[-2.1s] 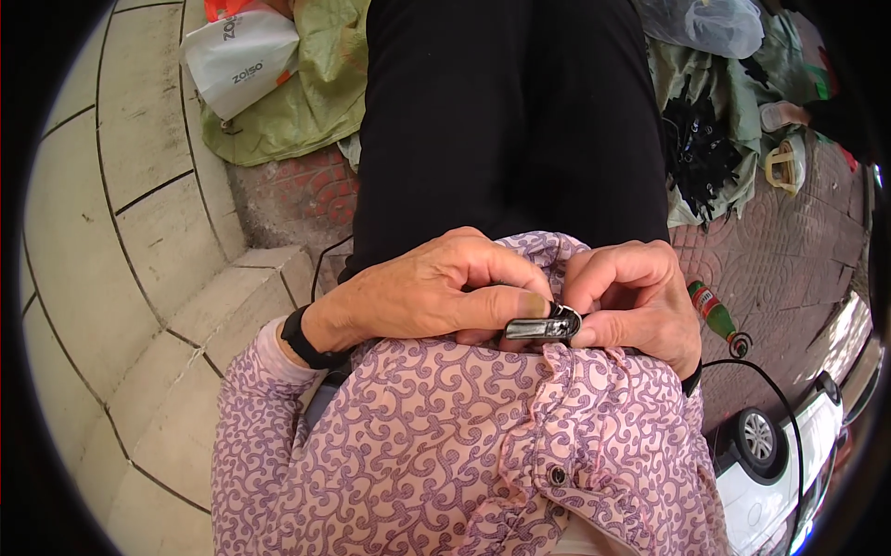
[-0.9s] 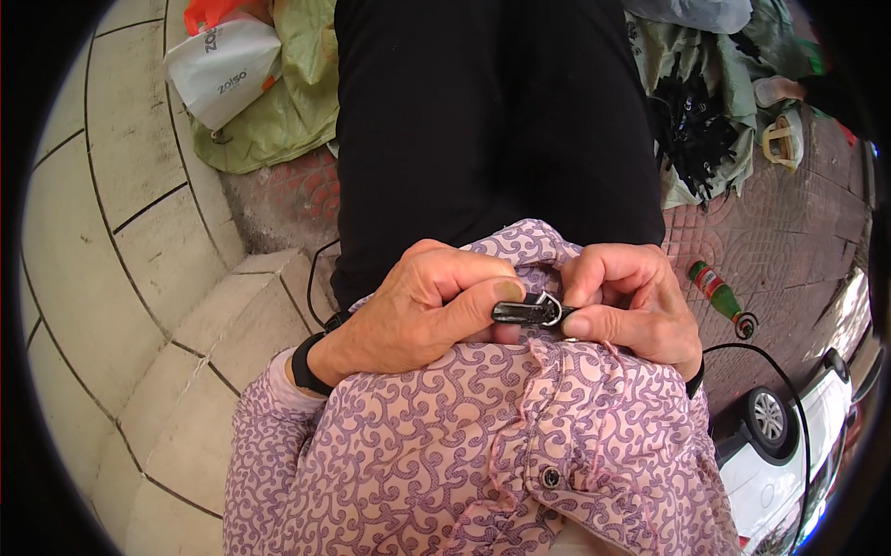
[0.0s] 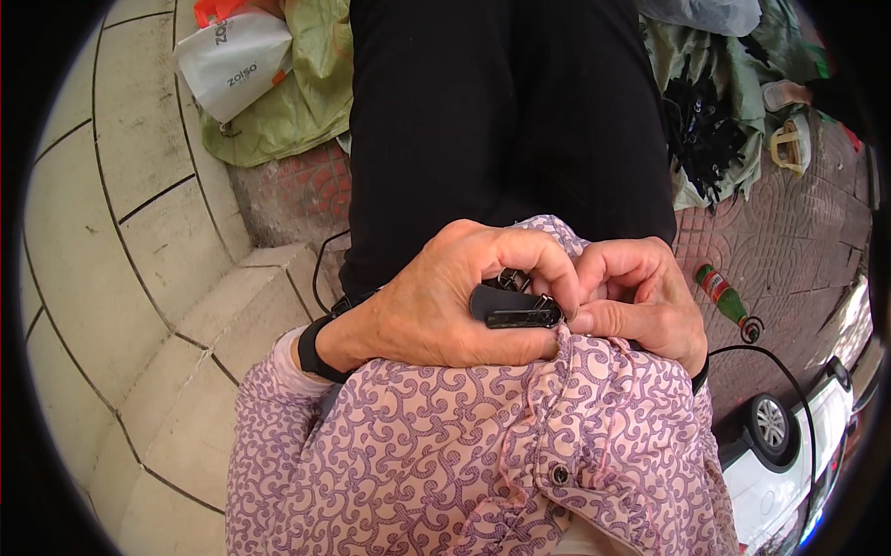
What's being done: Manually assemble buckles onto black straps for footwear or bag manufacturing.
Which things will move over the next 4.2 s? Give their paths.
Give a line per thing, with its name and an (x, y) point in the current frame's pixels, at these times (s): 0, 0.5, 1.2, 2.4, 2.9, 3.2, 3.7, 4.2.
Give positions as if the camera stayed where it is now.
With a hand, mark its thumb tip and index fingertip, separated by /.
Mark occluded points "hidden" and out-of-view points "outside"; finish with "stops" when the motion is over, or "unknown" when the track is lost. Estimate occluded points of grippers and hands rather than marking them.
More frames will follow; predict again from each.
black strap with metal buckle: (537, 311) (537, 302) (542, 311) (519, 266) (514, 237) hidden hidden hidden
left hand: (547, 348)/(565, 309) (538, 341)/(561, 294) (552, 293)/(521, 311) (536, 301)/(549, 242) (563, 260)/(559, 233) (576, 265)/(566, 250) (550, 270)/(546, 250) (617, 240)/(618, 215)
right hand: (571, 319)/(575, 311) (568, 299)/(574, 298) (569, 301)/(570, 294) (561, 256)/(562, 255) (557, 243)/(547, 243) (560, 249)/(547, 252) (565, 250)/(555, 251) (596, 199)/(587, 206)

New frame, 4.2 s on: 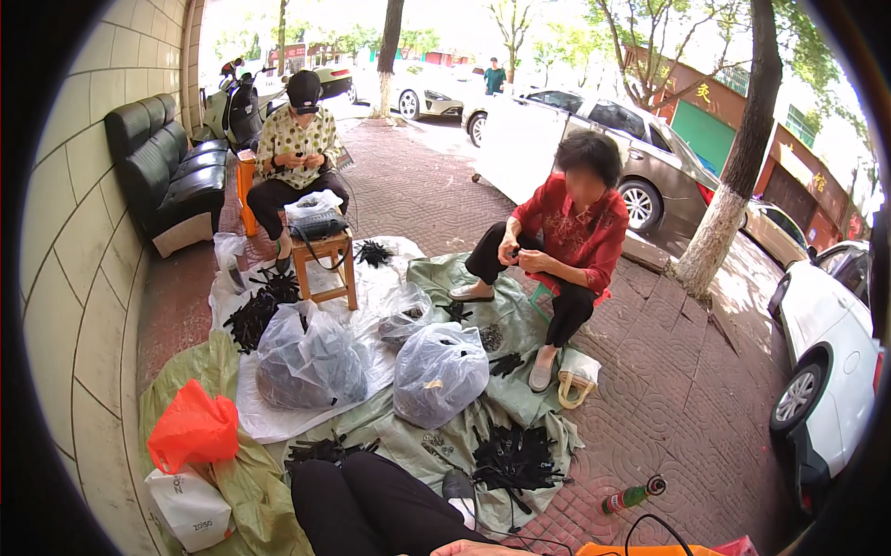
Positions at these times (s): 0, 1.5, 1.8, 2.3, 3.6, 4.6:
black strap with metal buckle: hidden hidden (424, 542) (411, 531) outside (415, 545)
handful of small metal buckles: hidden hidden hidden (391, 555) outside hidden
left hand: outside outside (422, 554)/(412, 526) (417, 541)/(417, 532) outside outside/(414, 555)
right hand: outside outside (440, 538)/(440, 537) (429, 536)/(429, 533) outside/(433, 553) (421, 550)/(418, 536)

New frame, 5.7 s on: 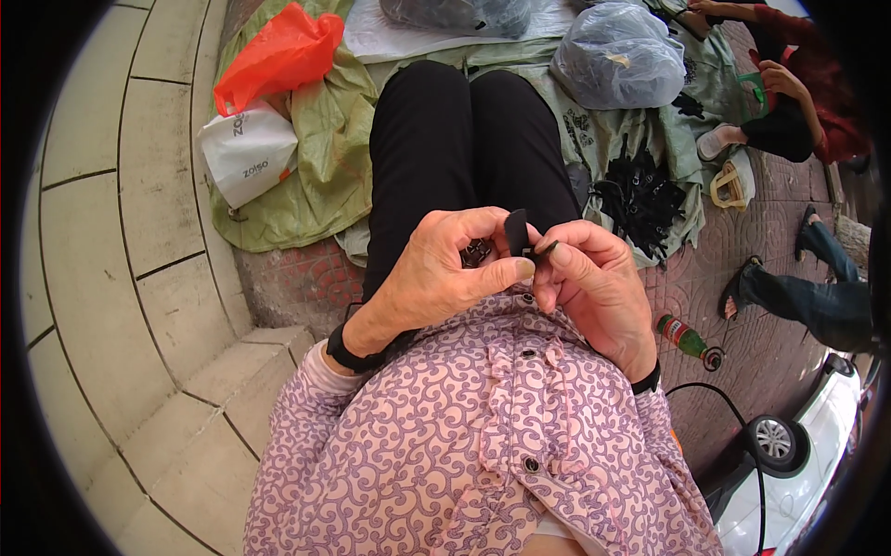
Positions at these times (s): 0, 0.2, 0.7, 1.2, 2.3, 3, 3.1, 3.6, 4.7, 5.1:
black strap with metal buckle: (526, 246) (520, 248) (523, 262) (520, 275) (518, 284) (511, 273) (518, 270) (506, 274) (494, 277) (511, 274)
handful of small metal buckles: (475, 253) (472, 258) (473, 268) (466, 271) (457, 282) (450, 278) (449, 273) (444, 280) hidden hidden
left hand: (528, 272)/(532, 242) (528, 265)/(527, 241) (526, 272)/(528, 249) (510, 266)/(523, 261) (508, 268)/(518, 239) (489, 264)/(509, 242) (486, 258)/(507, 236) (491, 258)/(504, 231) (484, 265)/(486, 281) (509, 271)/(503, 303)
right hand: (561, 253)/(547, 244) (564, 250)/(550, 245) (550, 259)/(546, 248) (545, 272)/(538, 257) (537, 282)/(521, 281) (522, 266)/(529, 267) (525, 267)/(528, 268) (519, 277)/(524, 274) (508, 276)/(509, 278) (528, 283)/(531, 284)

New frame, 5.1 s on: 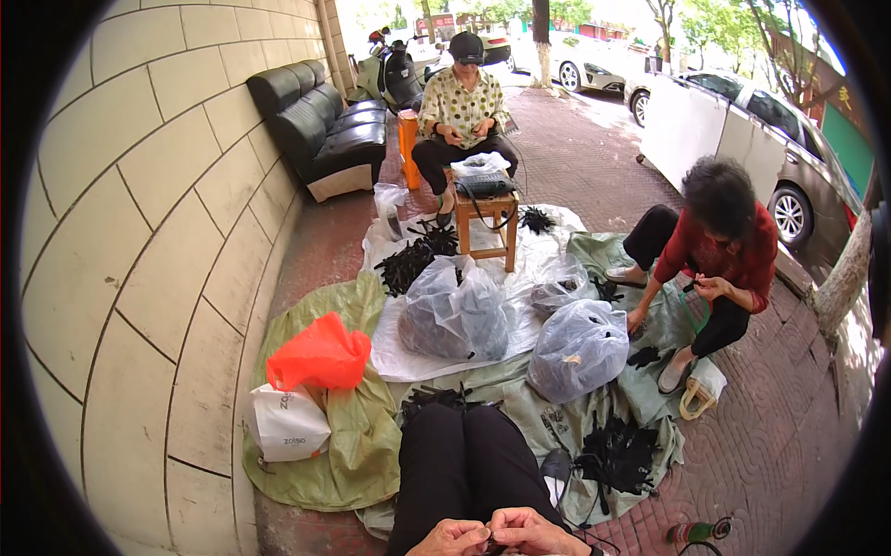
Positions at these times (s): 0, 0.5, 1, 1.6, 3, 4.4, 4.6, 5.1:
black strap with metal buckle: (489, 532) (484, 543) (486, 531) (503, 446) (509, 505) outside outside outside
left hand: (487, 531)/(486, 548) (474, 539)/(473, 555) (471, 523)/(468, 543) (457, 453)/(478, 454) (488, 487)/(487, 503) outside outside outside
right hand: (498, 535)/(502, 536) (492, 541)/(498, 543) (497, 531)/(497, 535) (516, 454)/(508, 452) (510, 516)/(506, 515) outside outside outside/(495, 553)

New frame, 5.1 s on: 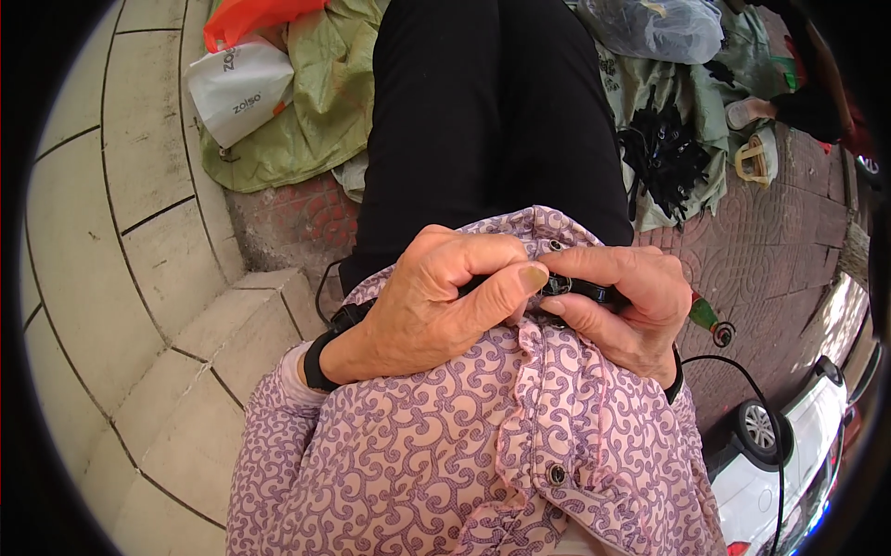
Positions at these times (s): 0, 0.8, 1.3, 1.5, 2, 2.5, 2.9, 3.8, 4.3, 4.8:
black strap with metal buckle: (558, 284) (554, 269) (557, 245) (562, 215) (550, 246) (533, 273) (532, 286) (544, 271) (534, 292) (540, 275)
handful of small metal buckles: hidden hidden hidden (452, 234) (469, 272) hidden hidden (450, 272) hidden hidden
left hand: (542, 276)/(523, 305) (530, 268)/(517, 289) (535, 261)/(504, 271) (462, 174)/(505, 225) (513, 218)/(521, 296) (500, 236)/(508, 297) (492, 239)/(478, 331) (524, 292)/(538, 246) (525, 308)/(547, 281) (527, 298)/(552, 256)
right hand: (548, 305)/(553, 266) (550, 285)/(544, 267) (542, 258)/(542, 251) (573, 240)/(554, 213) (568, 248)/(551, 218) (561, 286)/(550, 282) (557, 293)/(549, 297) (552, 288)/(540, 289) (557, 293)/(538, 294) (551, 290)/(541, 285)

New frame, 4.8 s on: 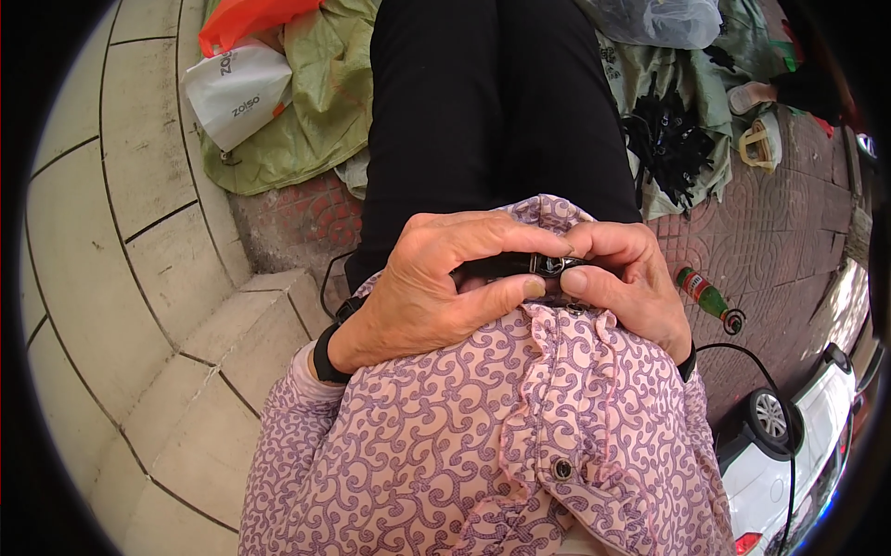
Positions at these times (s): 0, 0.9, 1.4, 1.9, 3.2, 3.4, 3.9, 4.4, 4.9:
black strap with metal buckle: (548, 264) (545, 262) (540, 268) (530, 279) (673, 157) (669, 166) (657, 179) (641, 180) (641, 180)
handful of small metal buckles: hidden hidden hidden hidden hidden hidden hidden (466, 183) (472, 204)
left hand: (536, 288)/(559, 244) (495, 226)/(491, 239) (515, 255)/(502, 289) (518, 272)/(508, 289) (499, 166)/(522, 174) (520, 155)/(539, 167) (512, 155)/(528, 162) (472, 187)/(493, 176) (470, 182)/(494, 193)
right hand: (561, 279)/(550, 274) (562, 276)/(548, 277) (557, 277)/(544, 279) (562, 285)/(557, 292) (709, 169)/(687, 169) (708, 164)/(685, 168) (695, 169)/(663, 166) (612, 119)/(606, 115) (512, 70)/(517, 70)

